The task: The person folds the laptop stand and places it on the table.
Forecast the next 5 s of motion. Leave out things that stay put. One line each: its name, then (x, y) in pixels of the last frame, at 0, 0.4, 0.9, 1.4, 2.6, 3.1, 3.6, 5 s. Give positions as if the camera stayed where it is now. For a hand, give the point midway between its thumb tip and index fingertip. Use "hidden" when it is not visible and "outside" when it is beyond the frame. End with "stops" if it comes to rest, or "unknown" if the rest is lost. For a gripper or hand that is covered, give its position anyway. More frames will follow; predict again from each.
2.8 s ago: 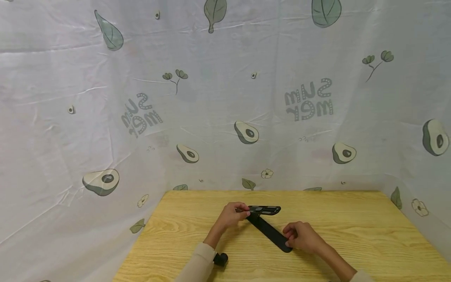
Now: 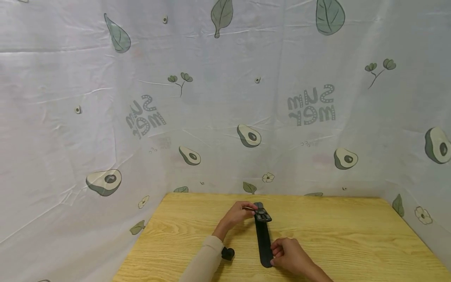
right hand: (265, 256) (263, 257) (261, 258) (261, 256) (271, 224) (264, 216) (260, 215) (258, 214)

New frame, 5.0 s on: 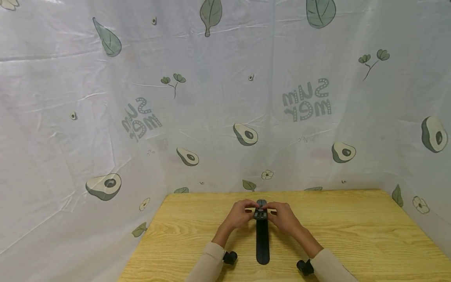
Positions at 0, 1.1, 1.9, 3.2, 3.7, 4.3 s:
left hand: (253, 210) (253, 211) (254, 215) (254, 221) (253, 222) (252, 225)
right hand: (258, 211) (259, 213) (260, 215) (261, 220) (261, 222) (262, 227)

